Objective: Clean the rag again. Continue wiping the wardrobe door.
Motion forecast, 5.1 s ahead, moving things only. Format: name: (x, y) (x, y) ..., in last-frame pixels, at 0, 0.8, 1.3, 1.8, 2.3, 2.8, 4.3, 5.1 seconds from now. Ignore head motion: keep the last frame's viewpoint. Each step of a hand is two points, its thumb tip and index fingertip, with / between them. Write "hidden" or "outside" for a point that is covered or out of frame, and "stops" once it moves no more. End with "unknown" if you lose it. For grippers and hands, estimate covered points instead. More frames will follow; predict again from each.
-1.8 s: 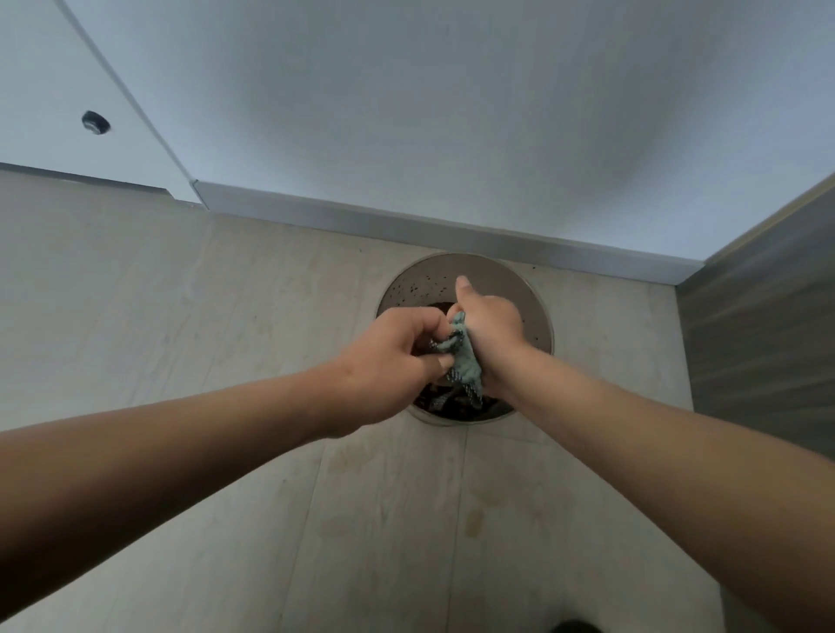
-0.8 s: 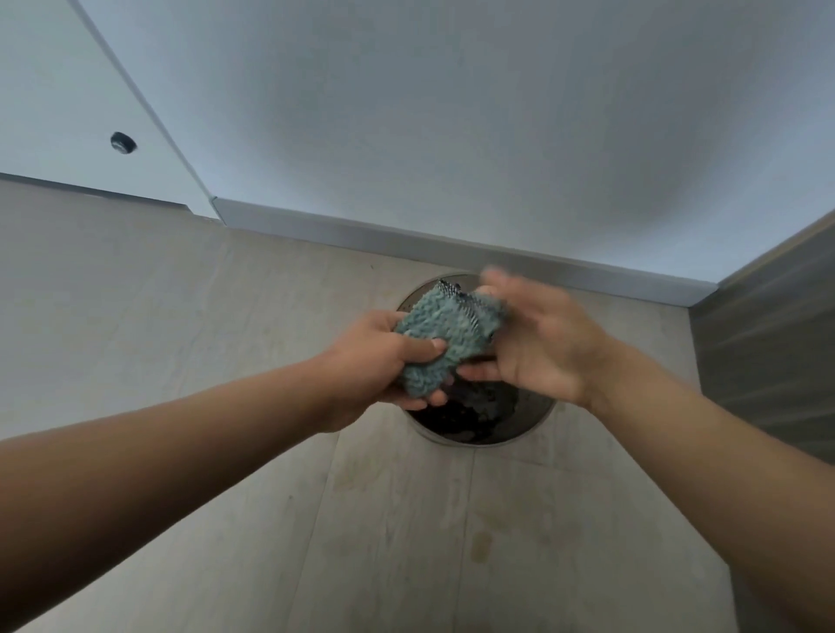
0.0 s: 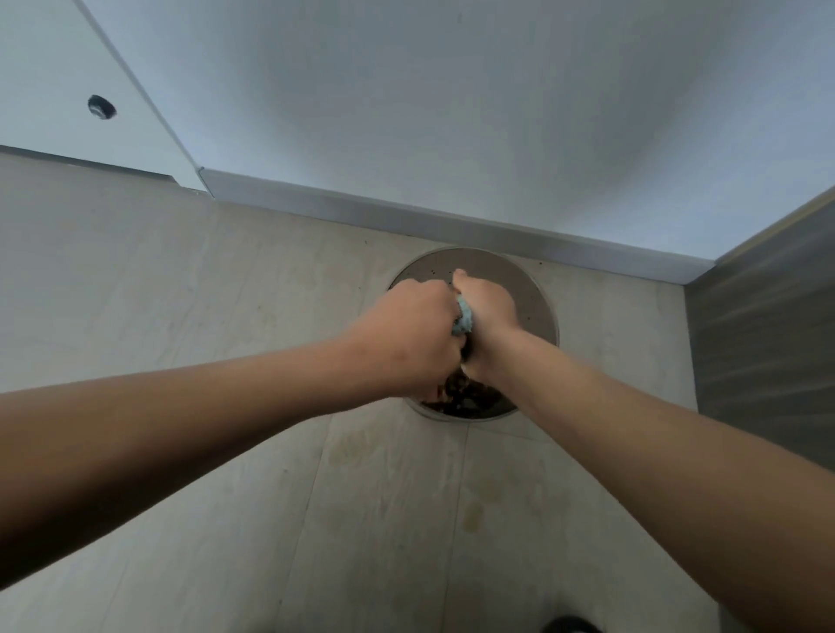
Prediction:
teal knitted rag: (463, 320) (415, 293) hidden hidden hidden hidden hidden hidden
left hand: (448, 326)/(437, 347) (403, 303)/(409, 309) unknown
right hand: (456, 274)/(447, 298) (473, 234)/(462, 290) unknown

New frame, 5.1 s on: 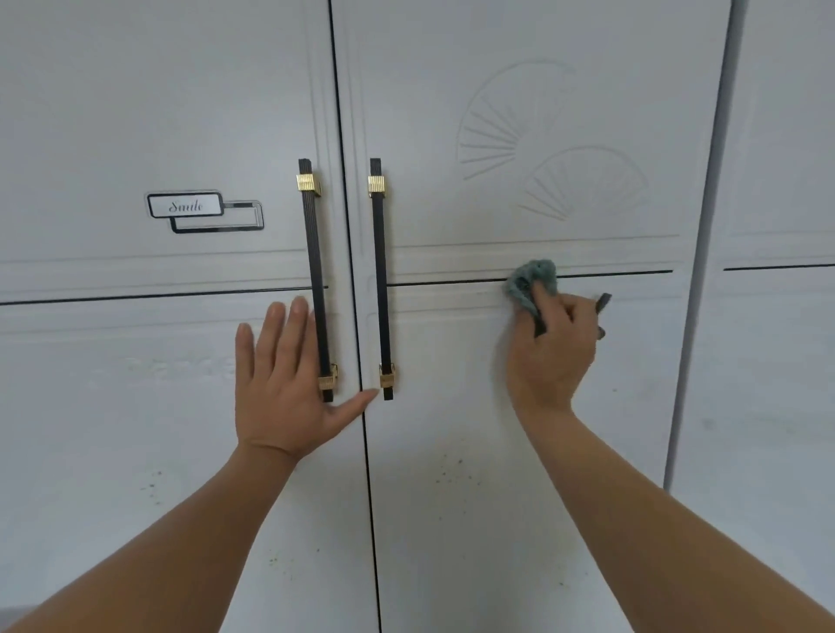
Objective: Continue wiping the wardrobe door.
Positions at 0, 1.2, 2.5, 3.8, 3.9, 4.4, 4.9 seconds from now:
teal knitted rag: (538, 290) (432, 409) (634, 366) (623, 416) (620, 432) (648, 332) (535, 432)
left hand: (367, 378)/(302, 308) (361, 370)/(293, 311) (352, 386)/(290, 343) (354, 388)/(292, 343) (354, 388)/(294, 343) (354, 387)/(295, 342) (355, 462)/(306, 411)
right hand: (530, 312)/(534, 285) (422, 420)/(411, 409) (648, 387)/(632, 359) (625, 422)/(608, 407) (623, 434)/(606, 419) (646, 349)/(644, 310) (534, 433)/(528, 423)

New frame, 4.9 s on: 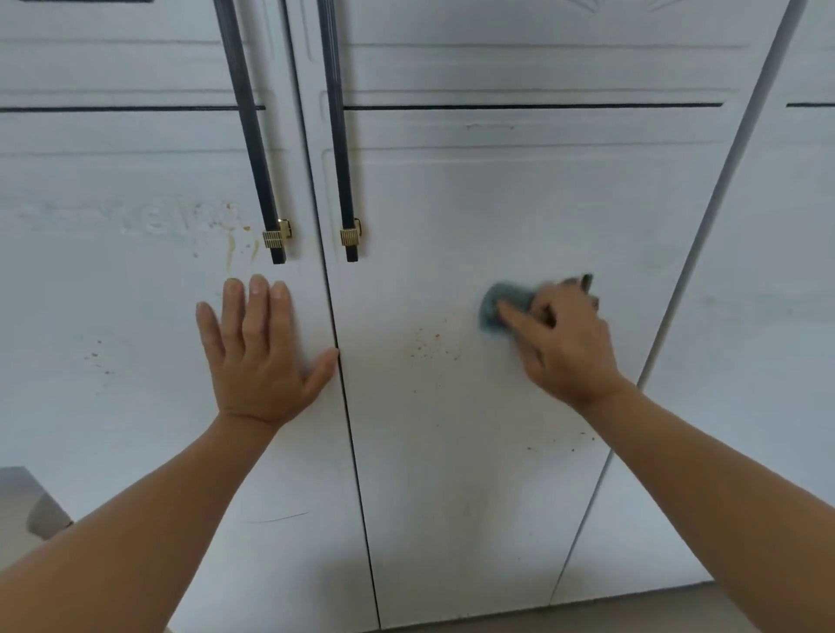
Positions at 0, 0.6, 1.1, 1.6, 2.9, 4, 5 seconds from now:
teal knitted rag: (521, 305) (498, 327) (463, 321) (433, 305) (397, 348) (481, 324) (602, 351)
right hand: (519, 306)/(513, 296) (506, 329)/(475, 328) (465, 320)/(442, 312) (438, 303)/(414, 295) (402, 344)/(378, 341) (481, 325)/(461, 314) (609, 366)/(609, 340)

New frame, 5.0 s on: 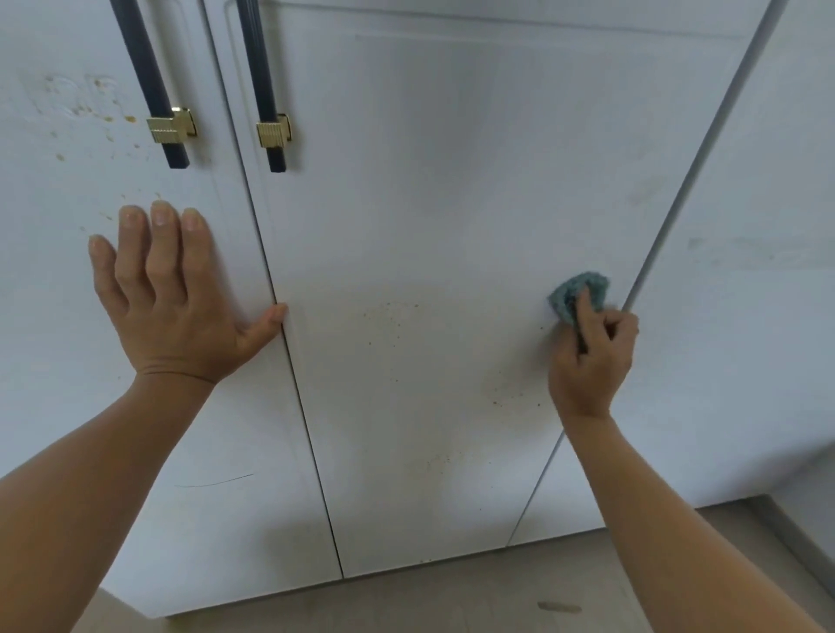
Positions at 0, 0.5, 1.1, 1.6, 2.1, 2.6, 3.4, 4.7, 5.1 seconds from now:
teal knitted rag: (579, 300) (552, 323) (591, 280) (541, 277) (500, 269) (452, 303) (439, 284) (494, 350) (600, 343)
left hand: (272, 287)/(171, 207) (274, 286)/(170, 209) (275, 287)/(175, 209) (276, 287)/(176, 212) (275, 287)/(173, 212) (276, 287)/(175, 214) (278, 288)/(178, 217) (273, 318)/(168, 244) (313, 415)/(231, 366)
right hand: (586, 317)/(588, 288) (564, 335)/(560, 307) (575, 289)/(591, 267) (527, 293)/(550, 260) (498, 288)/(501, 263) (452, 318)/(452, 296) (440, 305)/(436, 280) (492, 366)/(489, 336) (599, 375)/(602, 333)

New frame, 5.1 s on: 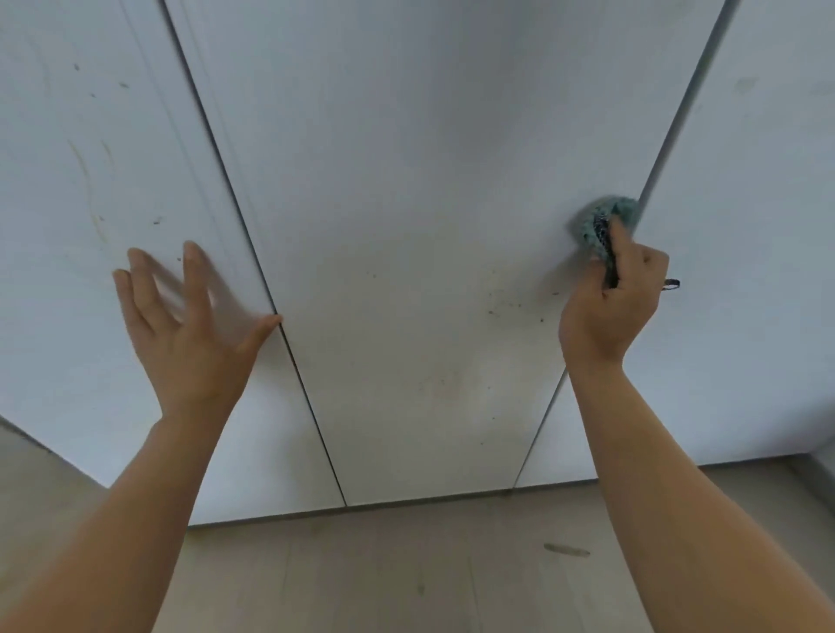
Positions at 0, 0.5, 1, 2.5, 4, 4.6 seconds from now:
teal knitted rag: (605, 228) (544, 270) (547, 246) (381, 268) (335, 352) (364, 332)
left hand: (280, 311)/(185, 248) (285, 318)/(183, 258) (287, 320)/(189, 255) (291, 319)/(186, 264) (271, 308)/(199, 276) (290, 331)/(223, 289)
right hand: (601, 268)/(608, 216) (550, 295)/(555, 259) (535, 266)/(553, 236) (393, 288)/(383, 261) (324, 356)/(307, 351) (359, 335)/(341, 324)

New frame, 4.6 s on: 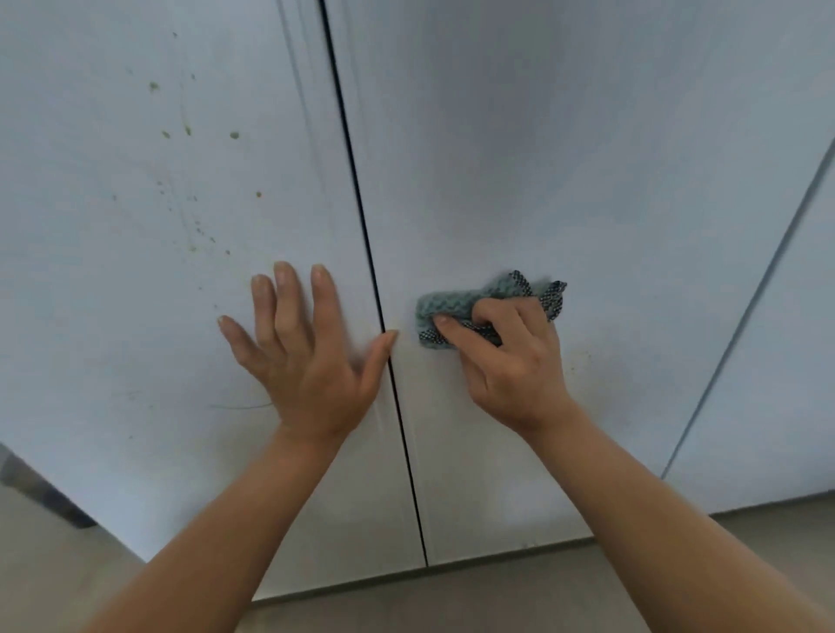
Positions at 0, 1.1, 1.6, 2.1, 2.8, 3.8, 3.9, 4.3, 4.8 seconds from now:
teal knitted rag: (481, 313) (431, 362) (536, 344) (582, 323) (662, 316) (692, 401) (707, 390) (652, 364) (606, 347)
left hand: (381, 323)/(304, 266) (385, 381)/(317, 322) (393, 372)/(315, 323) (394, 371)/(316, 324) (392, 372)/(316, 324) (395, 371)/(320, 323) stops
right hand: (473, 318)/(451, 304) (428, 366)/(406, 360) (534, 351)/(513, 341) (577, 332)/(560, 316) (675, 325)/(645, 310) (673, 414)/(689, 394) (695, 405)/(715, 385) (644, 387)/(649, 358) (621, 370)/(615, 335)

